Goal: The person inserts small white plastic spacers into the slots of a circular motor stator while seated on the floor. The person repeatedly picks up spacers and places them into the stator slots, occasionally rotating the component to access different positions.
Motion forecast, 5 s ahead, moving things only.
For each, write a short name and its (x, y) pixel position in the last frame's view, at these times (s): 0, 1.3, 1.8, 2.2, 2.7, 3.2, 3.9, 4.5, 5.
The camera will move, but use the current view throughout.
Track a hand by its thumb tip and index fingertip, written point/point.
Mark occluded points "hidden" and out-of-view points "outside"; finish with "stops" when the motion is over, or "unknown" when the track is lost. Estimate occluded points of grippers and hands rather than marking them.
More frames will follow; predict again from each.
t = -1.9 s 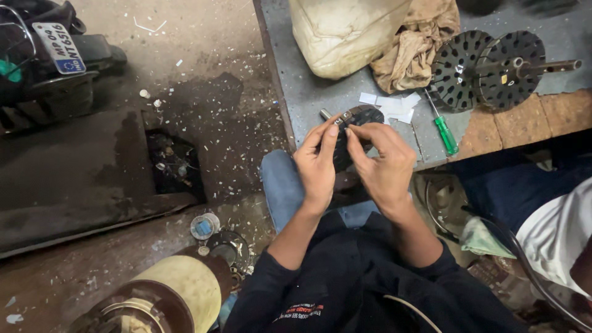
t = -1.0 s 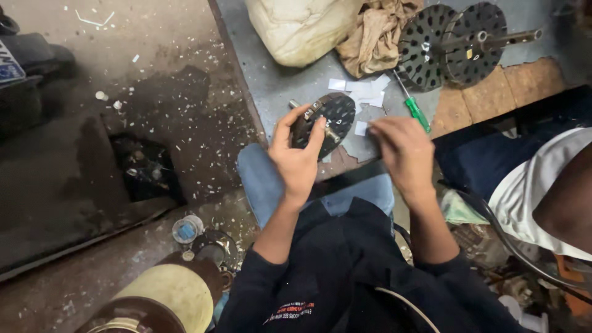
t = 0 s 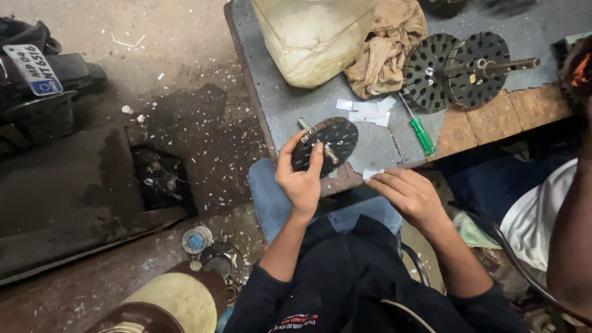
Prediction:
black slotted stator with shaft: (325, 147) (336, 145) (333, 149) (336, 144) (335, 142) (326, 148) (322, 155) stops
small white plastic spacer: (371, 174) (346, 177) (347, 149) (329, 140) (326, 144) (333, 133) (318, 139) hidden hidden
small white plastic spacer: hidden hidden hidden hidden hidden hidden (394, 137) (352, 152) hidden
left hand: (319, 145)/(303, 133) (341, 180)/(336, 172) (324, 163)/(312, 146) (323, 156)/(320, 138) (323, 152)/(314, 134) (326, 140)/(312, 128) (334, 157)/(324, 146) (344, 165)/(339, 158) (351, 216)/(350, 202)
right hand: (384, 191)/(371, 176) (353, 175)/(353, 169) (348, 155)/(353, 144) (335, 146)/(337, 137) (334, 148)/(338, 139) (400, 118)/(384, 98) (400, 146)/(399, 132) (364, 161)/(364, 153) unknown

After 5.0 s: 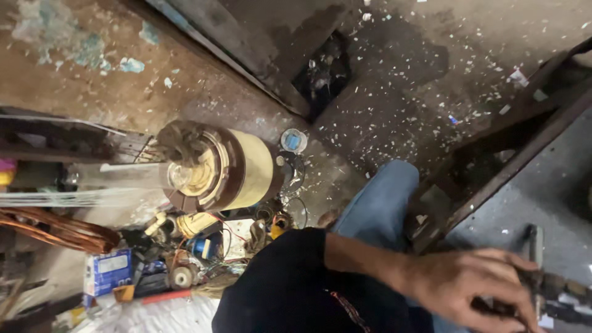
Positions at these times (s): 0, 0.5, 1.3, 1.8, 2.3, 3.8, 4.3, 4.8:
black slotted stator with shaft: (564, 298) (566, 281) (568, 260) (557, 254) (539, 249) outside (544, 246) (545, 245)
small white plastic spacer: hidden hidden (567, 263) (569, 260) (537, 233) hidden hidden hidden
small white plastic spacer: hidden hidden hidden hidden hidden (569, 293) (558, 248) (561, 247)
left hand: (514, 332)/(530, 323) (494, 310)/(518, 295) (523, 248)/(533, 232) (516, 243)/(528, 228) (519, 232)/(531, 213) (566, 285)/(573, 279) (540, 240)/(547, 223) (544, 239)/(549, 222)

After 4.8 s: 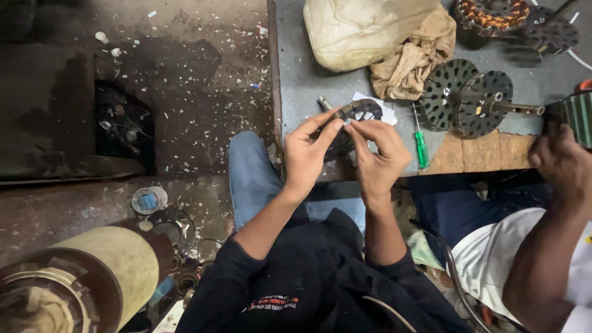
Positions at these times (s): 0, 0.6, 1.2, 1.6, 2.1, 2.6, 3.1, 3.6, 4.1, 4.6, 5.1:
black slotted stator with shaft: (350, 128) (334, 127) (348, 119) (348, 119) (348, 119) (341, 132) stops
small white plastic spacer: (348, 122) (335, 117) hidden hidden hidden hidden hidden hidden hidden hidden hidden
small white plastic spacer: hidden hidden (394, 125) (362, 140) (347, 142) (340, 129) (339, 125) (337, 124) (334, 119) hidden hidden
left hand: (338, 124)/(337, 109) (334, 123)/(325, 106) (350, 136)/(342, 122) (359, 147)/(357, 137) (340, 146)/(341, 141) (326, 131)/(328, 116) (325, 127)/(327, 115) (322, 127)/(325, 113) (323, 127)/(322, 107) (340, 122)/(327, 104) (341, 123)/(328, 104)
right hand: (350, 128)/(358, 122) (391, 118)/(397, 109) (389, 130)/(397, 118) (367, 150)/(369, 139) (352, 157)/(355, 146) (344, 136)/(349, 128) (340, 132)/(345, 122) (341, 130)/(346, 123) (383, 123)/(389, 116) (384, 118)/(391, 107) (390, 122)/(395, 114)

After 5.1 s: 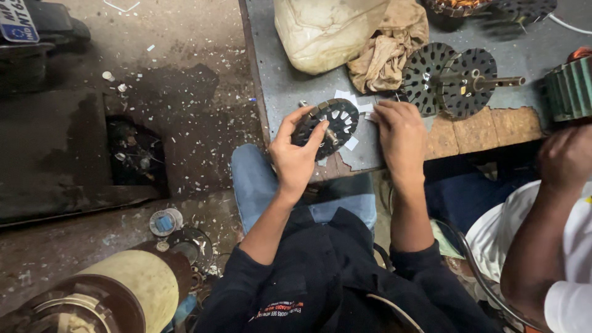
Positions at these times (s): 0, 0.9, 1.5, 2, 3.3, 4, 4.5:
black slotted stator with shaft: (326, 129) (324, 130) (347, 124) (347, 124) (338, 131) (331, 131) (338, 131)
small white plastic spacer: (369, 109) (385, 129) (362, 146) (346, 152) (333, 129) hidden hidden
left hand: (324, 124)/(309, 108) (324, 124)/(310, 107) (356, 148)/(352, 141) (341, 152)/(338, 149) (320, 135)/(321, 120) (330, 123)/(317, 111) (337, 127)/(322, 111)
right hand: (374, 116)/(377, 107) (386, 133)/(391, 122) (365, 150)/(368, 142) (355, 153)/(352, 143) (337, 133)/(343, 124) (384, 136)/(374, 118) (389, 138)/(388, 125)

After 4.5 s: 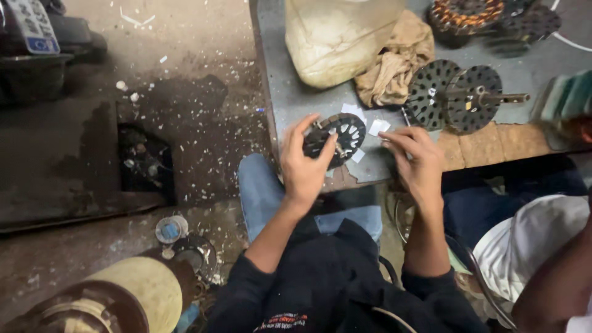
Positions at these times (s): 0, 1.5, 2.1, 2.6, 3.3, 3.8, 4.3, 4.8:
small white plastic spacer: (384, 138) (337, 132) hidden hidden hidden hidden hidden hidden
small white plastic spacer: hidden hidden hidden (368, 122) (396, 129) (360, 142) (342, 154) (334, 131)
left hand: (333, 136)/(318, 120) (323, 138)/(322, 124) (319, 137)/(313, 119) (329, 133)/(316, 119) (353, 154)/(355, 135) (351, 150)/(347, 143) (337, 150)/(334, 148) (323, 134)/(322, 119)
right hand: (385, 145)/(383, 132) (339, 135)/(342, 128) (358, 127)/(361, 119) (364, 130)/(370, 114) (407, 126)/(398, 123) (360, 148)/(366, 134) (346, 160)/(349, 146) (339, 135)/(344, 129)

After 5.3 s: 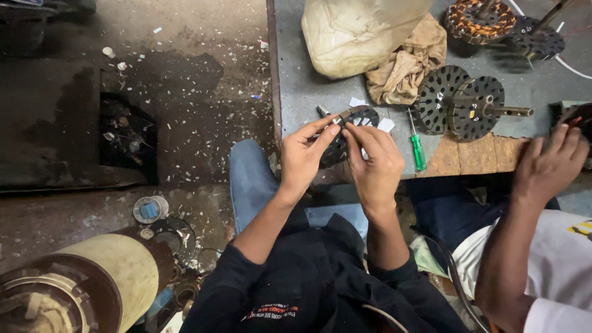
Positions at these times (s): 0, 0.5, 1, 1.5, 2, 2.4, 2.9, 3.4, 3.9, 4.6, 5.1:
black slotted stator with shaft: (347, 135) (347, 132) (338, 125) (340, 129) (352, 129) (352, 129) (353, 134) (349, 132) (344, 131) (336, 133) (354, 129)
small white plastic spacer: hidden hidden (380, 114) (380, 117) (369, 146) (363, 155) (369, 137) (345, 127) hidden hidden hidden
left hand: (334, 130)/(336, 116) (337, 130)/(335, 113) (338, 118)/(327, 104) (340, 126)/(331, 107) (361, 153)/(359, 142) (360, 156)/(356, 150) (342, 141)/(336, 122) (334, 134)/(335, 119) (329, 132)/(328, 115) (334, 125)/(324, 110) (347, 136)/(346, 120)
right hand: (346, 135)/(353, 123) (363, 128)/(370, 122) (375, 122)/(386, 108) (381, 122)/(387, 115) (372, 148)/(377, 142) (364, 162)/(368, 151) (368, 145)/(375, 134) (346, 133)/(353, 124) (361, 129)/(366, 123) (379, 130)/(389, 116) (415, 138)/(416, 137)

